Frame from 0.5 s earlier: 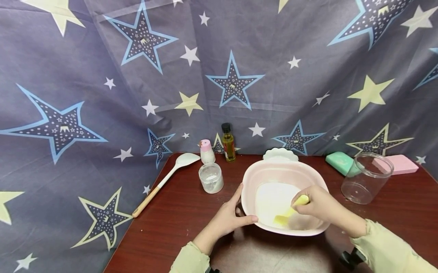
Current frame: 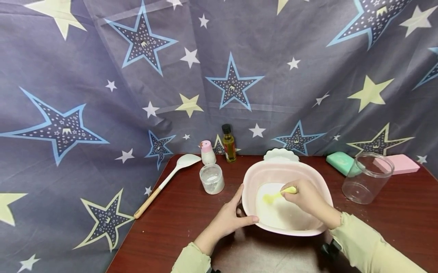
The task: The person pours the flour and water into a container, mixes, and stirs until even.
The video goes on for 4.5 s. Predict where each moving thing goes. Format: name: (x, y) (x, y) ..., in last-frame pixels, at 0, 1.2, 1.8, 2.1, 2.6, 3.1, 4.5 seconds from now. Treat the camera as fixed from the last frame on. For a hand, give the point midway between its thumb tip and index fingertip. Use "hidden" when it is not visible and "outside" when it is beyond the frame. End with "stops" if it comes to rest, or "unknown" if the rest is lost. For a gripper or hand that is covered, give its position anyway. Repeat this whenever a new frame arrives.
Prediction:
yellow plastic spoon: (279, 195) (312, 203) (293, 211) (280, 201) (293, 188) (310, 191) (349, 184)
right hand: (277, 193) (309, 201) (290, 207) (278, 199) (290, 190) (306, 194) (351, 184)

